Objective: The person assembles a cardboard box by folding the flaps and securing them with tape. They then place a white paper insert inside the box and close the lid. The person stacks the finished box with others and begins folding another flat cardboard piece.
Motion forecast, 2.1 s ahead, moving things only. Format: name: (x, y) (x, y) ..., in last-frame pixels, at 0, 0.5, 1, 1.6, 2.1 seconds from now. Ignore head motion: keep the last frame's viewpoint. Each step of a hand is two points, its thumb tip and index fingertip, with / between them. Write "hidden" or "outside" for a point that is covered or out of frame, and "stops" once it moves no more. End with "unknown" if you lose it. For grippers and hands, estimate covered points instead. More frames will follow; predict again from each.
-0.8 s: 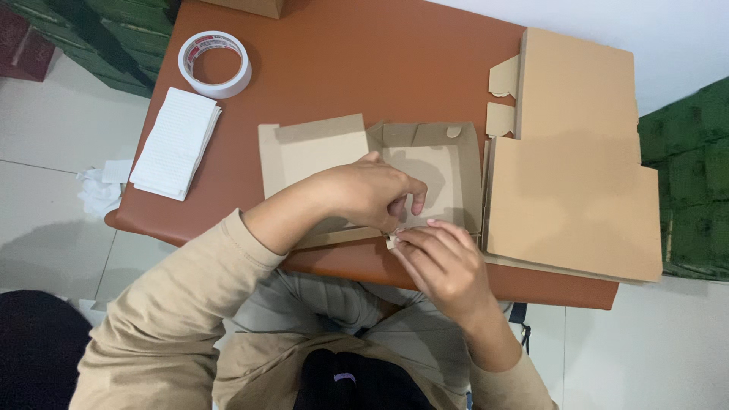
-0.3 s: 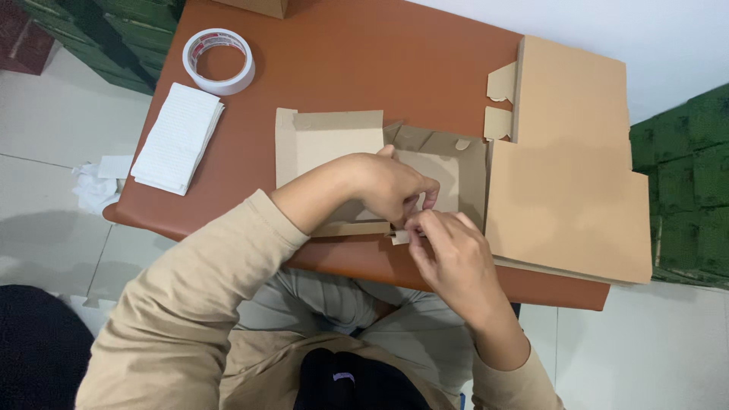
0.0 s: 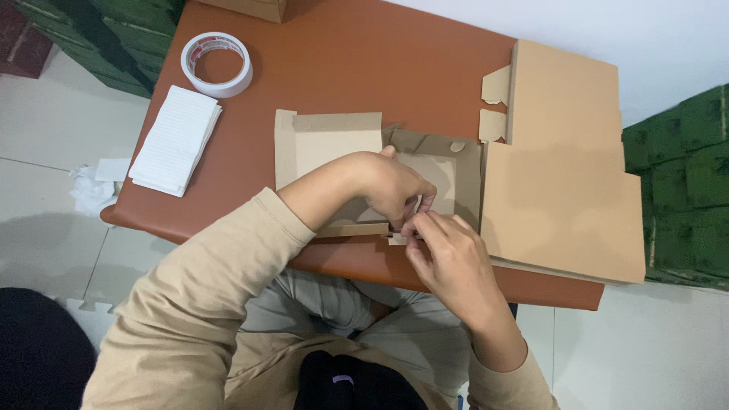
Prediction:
left hand: (394, 228)/(418, 215) (393, 225)/(397, 219) (397, 224)/(397, 220) (398, 218)/(395, 219) (397, 224)/(402, 213)
right hand: (410, 241)/(410, 238) (412, 238)/(410, 232) (415, 236)/(410, 233) (396, 245)/(394, 234) (397, 243)/(398, 242)

